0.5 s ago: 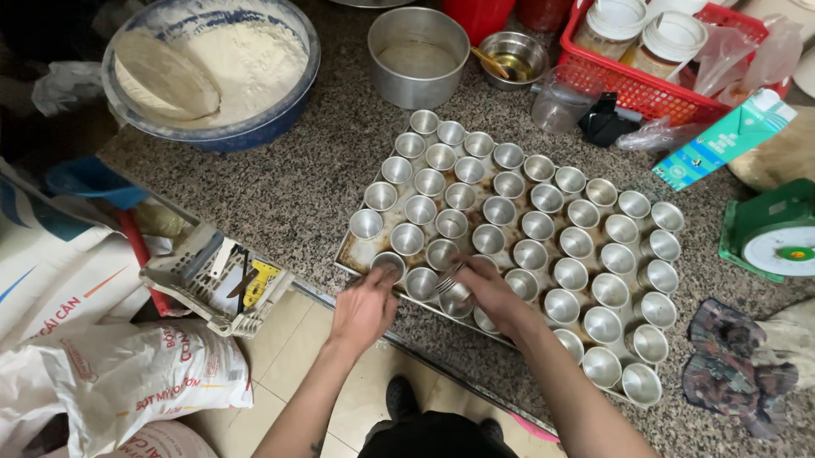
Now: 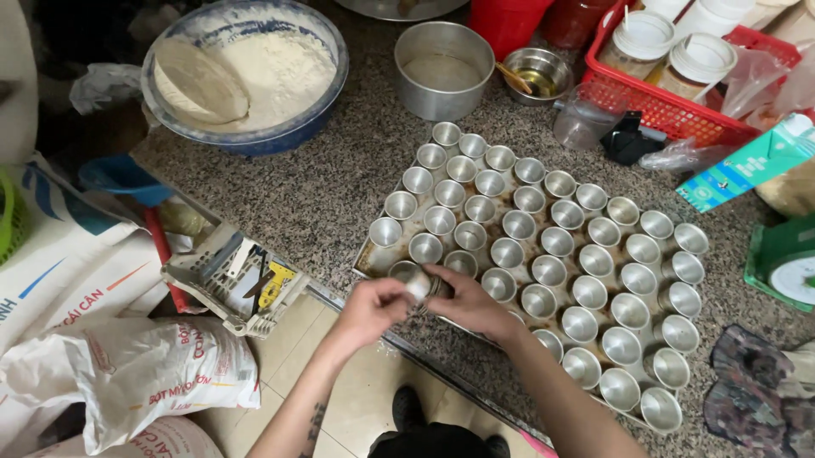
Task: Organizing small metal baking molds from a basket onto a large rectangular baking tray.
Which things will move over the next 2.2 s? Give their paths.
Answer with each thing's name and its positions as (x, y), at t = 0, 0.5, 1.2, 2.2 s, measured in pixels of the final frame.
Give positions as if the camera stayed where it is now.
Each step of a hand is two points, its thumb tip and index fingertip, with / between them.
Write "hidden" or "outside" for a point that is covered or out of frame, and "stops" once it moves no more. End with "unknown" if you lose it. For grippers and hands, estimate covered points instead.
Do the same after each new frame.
stack of small metal molds: (430, 285) (440, 296) (409, 282) outside
small round metal mold: (409, 280) (369, 262) (359, 264) hidden
left hand: (406, 302)/(413, 296) (369, 288)/(372, 277) (393, 301)/(394, 273) outside
right hand: (427, 299)/(427, 265) (444, 290)/(449, 270) (414, 285)/(412, 257) (185, 235)/(198, 240)

